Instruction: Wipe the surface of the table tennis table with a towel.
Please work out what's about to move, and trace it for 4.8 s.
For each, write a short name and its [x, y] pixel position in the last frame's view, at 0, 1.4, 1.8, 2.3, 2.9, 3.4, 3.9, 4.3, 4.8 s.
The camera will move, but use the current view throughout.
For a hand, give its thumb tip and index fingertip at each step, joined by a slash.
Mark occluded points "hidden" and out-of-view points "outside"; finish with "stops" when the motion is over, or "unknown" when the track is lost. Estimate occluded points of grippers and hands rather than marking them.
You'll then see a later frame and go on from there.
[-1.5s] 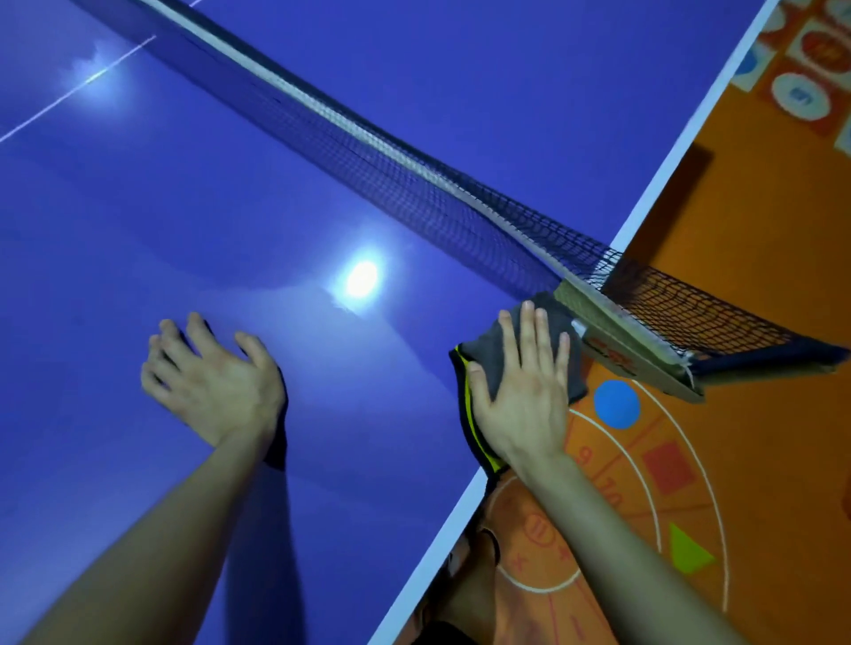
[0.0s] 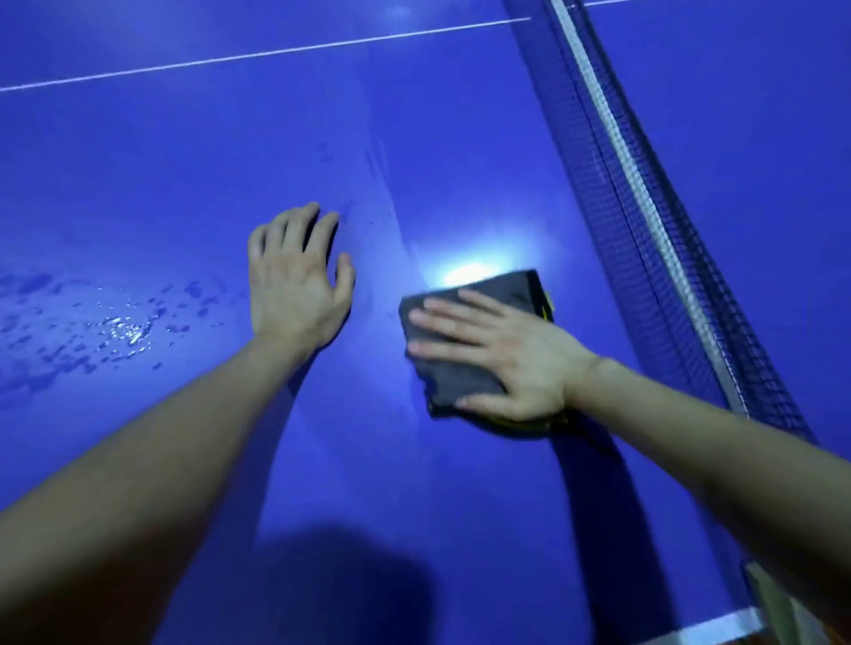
gray and yellow towel: [479, 348] [497, 106] [454, 73] [342, 117] [420, 159] [419, 205] [400, 277] [557, 273] [631, 328]
left hand: [338, 248]/[325, 215] [315, 253]/[303, 214] [315, 253]/[303, 212] [314, 254]/[302, 216] [317, 253]/[304, 215] [314, 253]/[302, 216] [310, 254]/[304, 216] [311, 252]/[306, 216] [347, 327]/[335, 293]
right hand: [453, 389]/[417, 325] [448, 72]/[495, 38] [412, 75]/[413, 30] [302, 126]/[288, 74] [383, 168]/[379, 108] [383, 220]/[374, 158] [355, 296]/[351, 224] [502, 267]/[548, 212] [575, 325]/[620, 264]

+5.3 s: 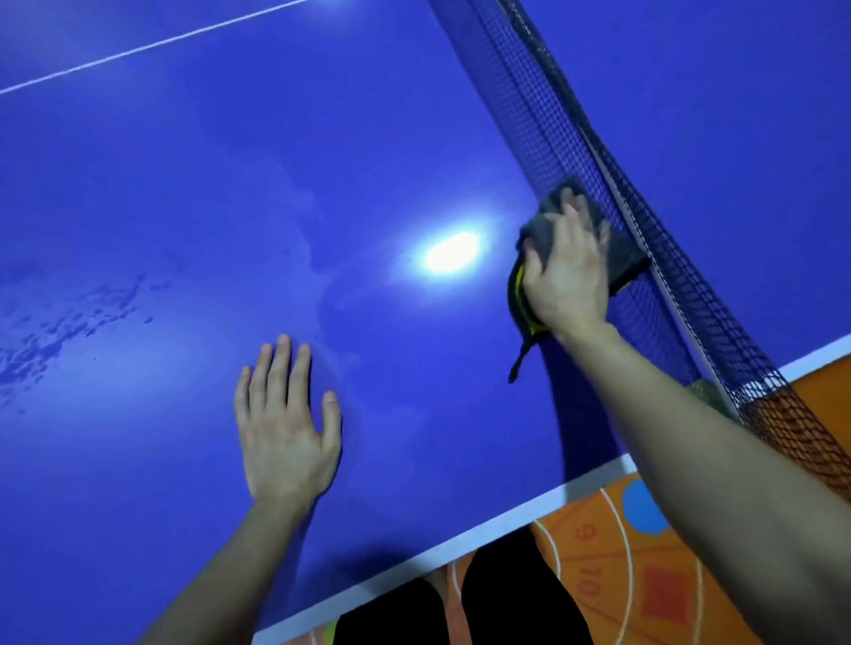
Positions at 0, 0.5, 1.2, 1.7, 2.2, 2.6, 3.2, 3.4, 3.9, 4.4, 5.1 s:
gray and yellow towel: [574, 258] [549, 321] [613, 385] [632, 456] [538, 450] [315, 558] [280, 497] [295, 270] [277, 434] [274, 424] [252, 246]
left hand: [322, 392]/[295, 349] [317, 389]/[295, 348] [316, 388]/[296, 346] [314, 388]/[293, 347] [312, 389]/[292, 345] [270, 403]/[274, 364] [138, 339]/[124, 310] [138, 343]/[125, 313] [138, 345]/[128, 311] stops
right hand: [532, 254]/[546, 227] [509, 337]/[510, 297] [564, 361]/[597, 335] [579, 435]/[612, 404] [479, 451]/[504, 401] [284, 623]/[259, 566] [256, 553]/[222, 500] [237, 292]/[263, 217] [277, 479]/[230, 424] [243, 455]/[223, 385] [184, 260]/[218, 199]

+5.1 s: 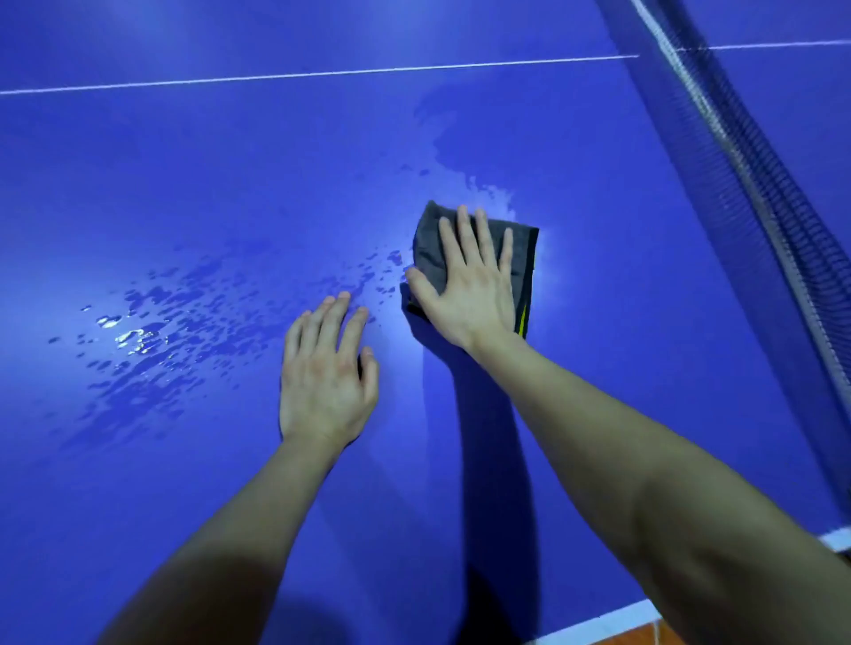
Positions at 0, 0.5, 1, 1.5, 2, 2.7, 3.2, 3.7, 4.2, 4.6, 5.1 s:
gray and yellow towel: [473, 269] [475, 224] [456, 147] [428, 108] [520, 101] [526, 105] [563, 152] [476, 203] [441, 267] [388, 225] [355, 232]
left hand: [360, 342]/[351, 306] [357, 244]/[334, 214] [359, 243]/[334, 212] [355, 248]/[331, 216] [353, 250]/[331, 218] [352, 250]/[331, 217] [351, 249]/[326, 218] [342, 248]/[328, 217] [323, 253]/[324, 217] [240, 239]/[229, 218] [189, 171]/[178, 145]
right hand: [412, 269]/[447, 219] [431, 216]/[436, 172] [415, 150]/[425, 103] [387, 93]/[402, 54] [482, 88]/[503, 59] [481, 83]/[516, 64] [530, 142]/[547, 109] [446, 202]/[443, 158] [375, 285]/[395, 225] [331, 230]/[340, 180] [296, 264]/[304, 199]

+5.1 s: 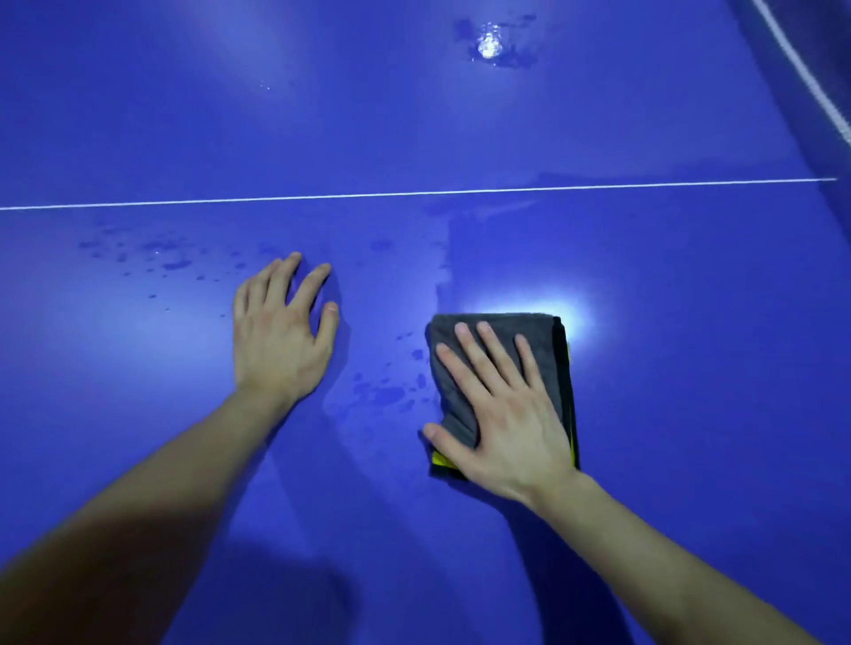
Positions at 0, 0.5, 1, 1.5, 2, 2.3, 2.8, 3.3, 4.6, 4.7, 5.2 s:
gray and yellow towel: [501, 394] [474, 253] [463, 213] [525, 253] [469, 391] [425, 228] [404, 237] [401, 417] [350, 485] [357, 498] [339, 437]
left hand: [327, 300]/[317, 267] [326, 300]/[316, 267] [325, 300]/[316, 266] [325, 299]/[316, 264] [324, 300]/[314, 266] [321, 299]/[315, 264] [313, 302]/[303, 269] [254, 352]/[261, 319] [217, 381]/[224, 347] [212, 383]/[209, 347] [209, 386]/[211, 355]
right hand: [431, 422]/[445, 346] [419, 259]/[429, 208] [410, 208]/[418, 166] [477, 248]/[480, 205] [416, 406]/[405, 351] [370, 226]/[376, 185] [353, 238]/[354, 196] [348, 444]/[337, 384] [290, 509]/[283, 441] [301, 525]/[290, 459] [272, 446]/[280, 382]

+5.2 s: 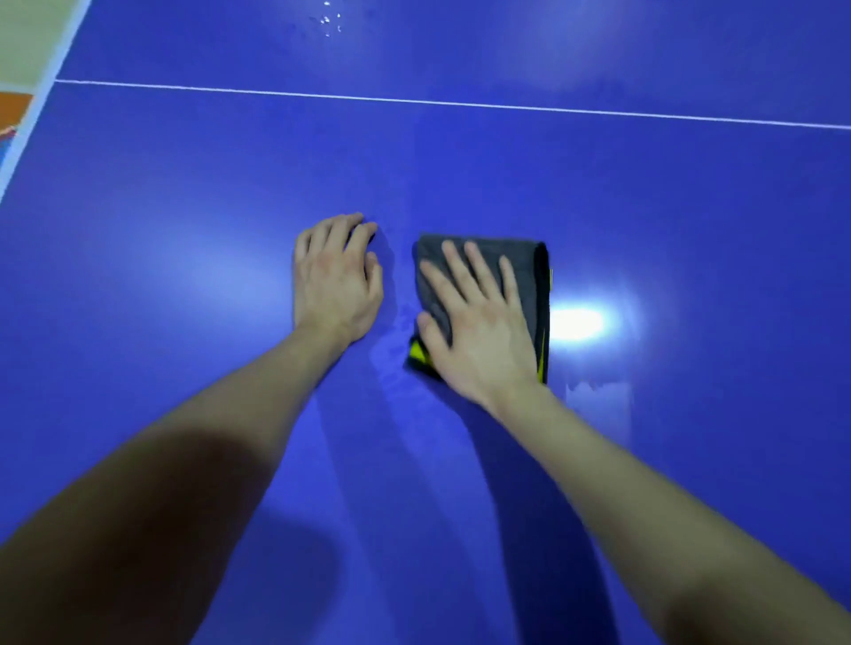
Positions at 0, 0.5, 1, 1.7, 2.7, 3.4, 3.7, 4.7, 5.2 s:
gray and yellow towel: [480, 311] [478, 309] [503, 554] [639, 497] [534, 542] outside outside outside outside
left hand: [366, 254]/[366, 230] [334, 417]/[333, 381] [377, 567]/[374, 528] [379, 580]/[369, 536] [377, 579]/[368, 533] [380, 580]/[375, 536] [377, 575]/[375, 533] [375, 573]/[376, 533] [532, 547]/[526, 505]
right hand: [423, 309]/[432, 257] [419, 305]/[429, 258] [452, 566]/[441, 501] [573, 485]/[585, 420] [468, 540]/[498, 468] outside/[500, 595] outside outside/[492, 642] [759, 622]/[799, 566]

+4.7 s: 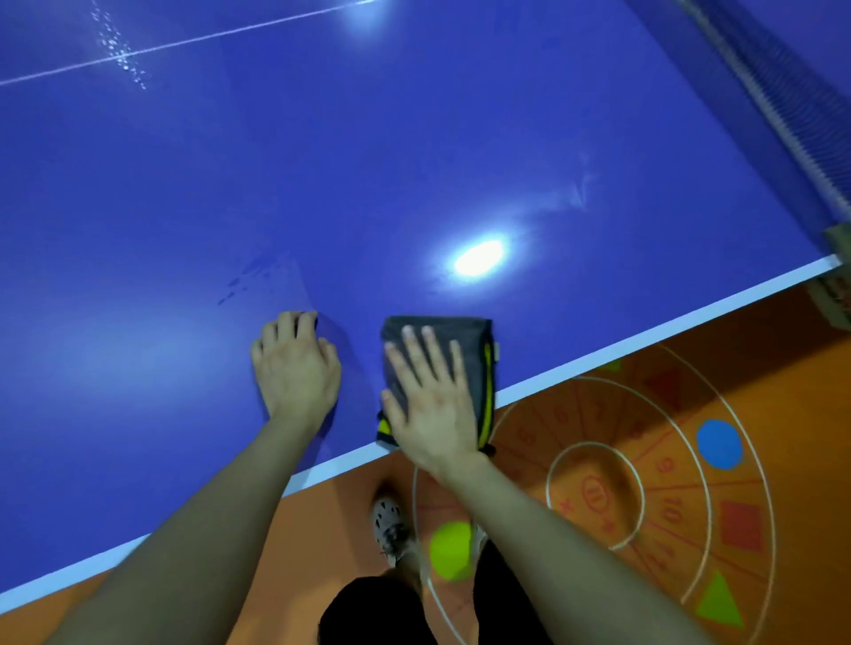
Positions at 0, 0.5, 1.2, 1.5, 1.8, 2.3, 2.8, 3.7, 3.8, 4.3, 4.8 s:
gray and yellow towel: [437, 383] [587, 266] [443, 265] [497, 211] [305, 282] [254, 307] [133, 109] [245, 223] [240, 181] [206, 82] [215, 65]
left hand: [315, 343]/[307, 323] [399, 269]/[393, 258] [342, 253]/[327, 246] [267, 269]/[261, 263] [126, 319]/[128, 305] [72, 331]/[80, 316] [80, 164]/[64, 131] [161, 257]/[110, 143] [162, 251]/[110, 150] [168, 258]/[117, 162] [167, 258]/[115, 167]
right hand: [391, 383]/[400, 335] [548, 261]/[557, 221] [414, 284]/[396, 243] [456, 206]/[467, 171] [258, 295]/[257, 250] [210, 274]/[226, 270] [192, 75]/[177, 68] [211, 252]/[205, 200] [205, 205]/[203, 156] [170, 94]/[176, 62] [187, 71]/[188, 44]

